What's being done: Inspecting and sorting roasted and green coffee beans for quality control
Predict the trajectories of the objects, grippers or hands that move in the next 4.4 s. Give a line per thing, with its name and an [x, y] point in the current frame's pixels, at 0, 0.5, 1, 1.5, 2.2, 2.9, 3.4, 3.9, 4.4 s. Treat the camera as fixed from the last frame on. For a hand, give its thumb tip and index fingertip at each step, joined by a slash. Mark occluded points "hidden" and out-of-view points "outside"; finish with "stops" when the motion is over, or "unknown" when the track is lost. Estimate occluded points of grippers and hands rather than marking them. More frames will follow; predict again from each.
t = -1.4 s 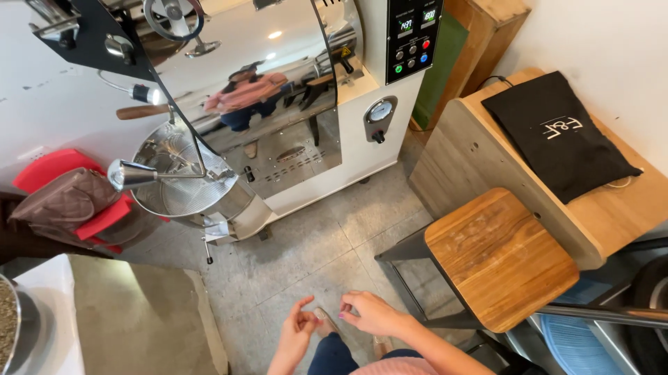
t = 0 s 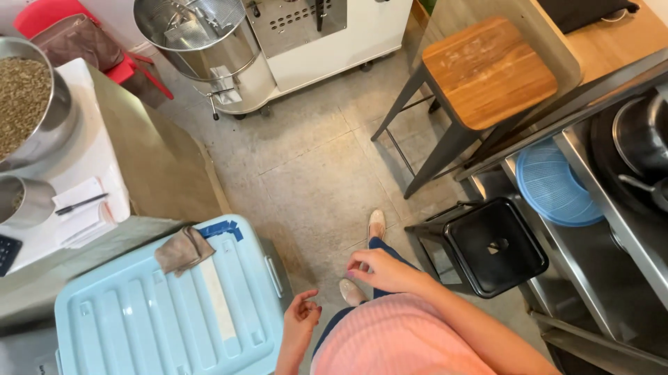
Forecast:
left hand: [319, 307]/[317, 292] [322, 299]/[328, 291] [326, 241]/[331, 236] [302, 171]/[305, 165] [165, 125]/[164, 118] [15, 106]/[18, 104] outside stops
right hand: [348, 272]/[350, 273] [337, 302]/[335, 300] [339, 211]/[341, 212] [328, 129]/[321, 130] [179, 102]/[174, 104] [54, 46]/[42, 45] [4, 60]/outside [16, 97]/[13, 98] [29, 104]/[27, 104]

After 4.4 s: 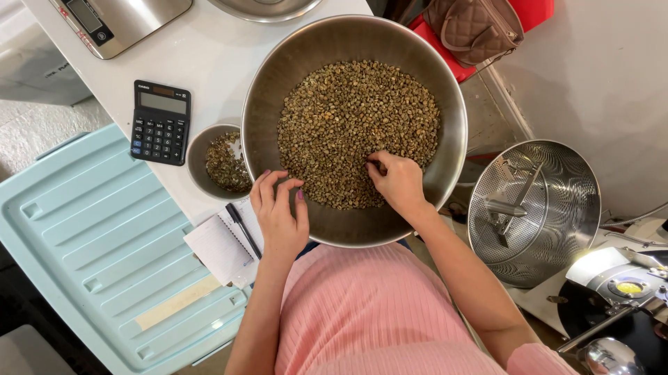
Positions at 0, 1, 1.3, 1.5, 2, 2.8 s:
green coffee bean: hidden [349, 159] [347, 160] [330, 168] [220, 190] hidden
left hand: [299, 192]/[301, 185] [303, 194]/[303, 189] [302, 196]/[304, 190] [306, 206]/[312, 199] [308, 209]/[305, 196] [306, 211]/[316, 205]
right hand: [370, 165]/[369, 158] [351, 161]/[347, 158] [350, 162]/[346, 160] [335, 167]/[327, 168] [225, 191]/[221, 186] [392, 142]/[396, 146]

